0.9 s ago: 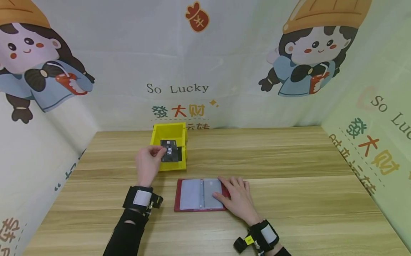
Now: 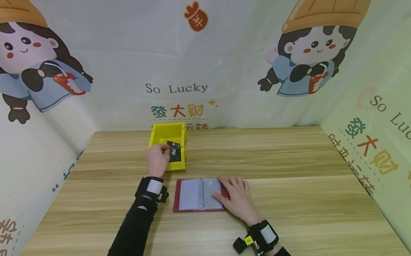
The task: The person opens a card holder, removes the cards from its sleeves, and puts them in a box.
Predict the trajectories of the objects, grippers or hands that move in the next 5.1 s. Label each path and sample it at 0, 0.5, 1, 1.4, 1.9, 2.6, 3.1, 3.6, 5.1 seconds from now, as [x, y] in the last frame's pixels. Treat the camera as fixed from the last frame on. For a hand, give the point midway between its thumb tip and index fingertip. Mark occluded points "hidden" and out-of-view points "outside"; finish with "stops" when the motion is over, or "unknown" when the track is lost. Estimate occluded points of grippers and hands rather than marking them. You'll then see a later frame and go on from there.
left hand: [167, 146] [169, 151] [172, 158] [177, 154] [192, 186] [196, 187] [197, 186] [197, 186] [189, 183]
right hand: [209, 182] [210, 182] [210, 182] [210, 182] [209, 182] [209, 181] [209, 181] [212, 186] [203, 189]

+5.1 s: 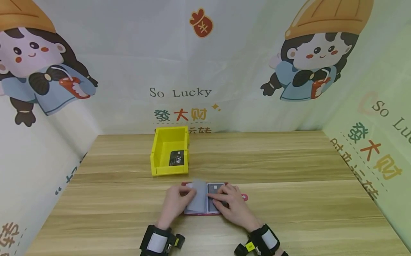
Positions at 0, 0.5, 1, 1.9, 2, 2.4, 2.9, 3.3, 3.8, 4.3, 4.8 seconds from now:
plain black chip card: [216, 198] [216, 198] [216, 198] [212, 199] [212, 199] [211, 198] [211, 199] [209, 199] [209, 199] [206, 198] [203, 198]
left hand: [192, 187] [184, 185] [198, 191] [199, 190] [199, 190] [199, 191] [198, 193] [197, 192] [198, 193] [195, 193] [193, 191]
right hand: [206, 193] [212, 186] stops

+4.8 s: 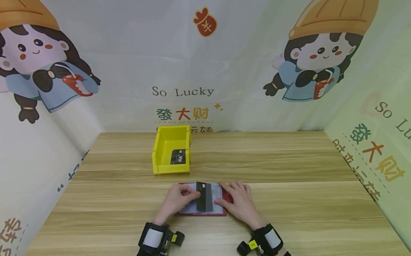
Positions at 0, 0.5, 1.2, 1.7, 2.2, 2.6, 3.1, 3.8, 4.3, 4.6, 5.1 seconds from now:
plain black chip card: [204, 197] [201, 197] [197, 194] [192, 182] [179, 167] [173, 158] [173, 152] [179, 153] stops
left hand: [194, 190] [193, 190] [188, 188] [182, 177] [170, 162] [163, 153] [167, 151] [175, 152] [179, 158] stops

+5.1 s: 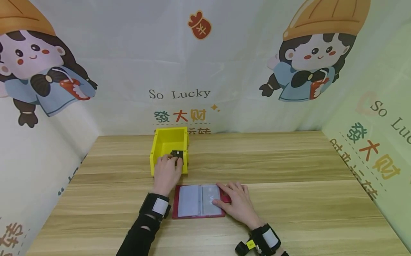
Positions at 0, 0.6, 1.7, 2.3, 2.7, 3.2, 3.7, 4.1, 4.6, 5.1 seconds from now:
left hand: [177, 157] [189, 174] [195, 191] [195, 191] [196, 191] [196, 191] [196, 189] [196, 187] [194, 185] [187, 187]
right hand: [210, 188] [210, 187] [209, 189] [209, 188] [209, 188] [210, 189] [209, 193] [205, 191] [200, 195] [200, 197]

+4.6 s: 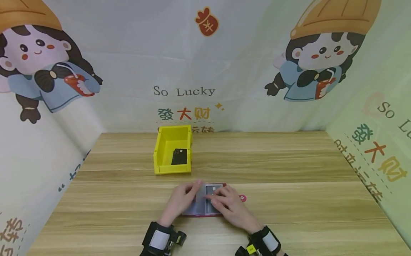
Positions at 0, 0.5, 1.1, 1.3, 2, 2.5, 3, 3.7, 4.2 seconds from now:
left hand: [197, 183] [190, 186] [187, 184] [191, 188] [197, 191] [198, 190] stops
right hand: [203, 194] [203, 195] [212, 187] stops

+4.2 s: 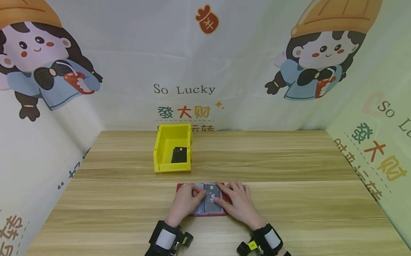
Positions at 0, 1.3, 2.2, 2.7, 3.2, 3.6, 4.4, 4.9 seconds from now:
black VIP card: [212, 198] [208, 198] [202, 197] [199, 196] [195, 196] [192, 190] [180, 171] [176, 160]
left hand: [200, 188] [197, 187] [194, 187] [191, 186] [188, 185] [184, 179] [174, 163] [170, 153]

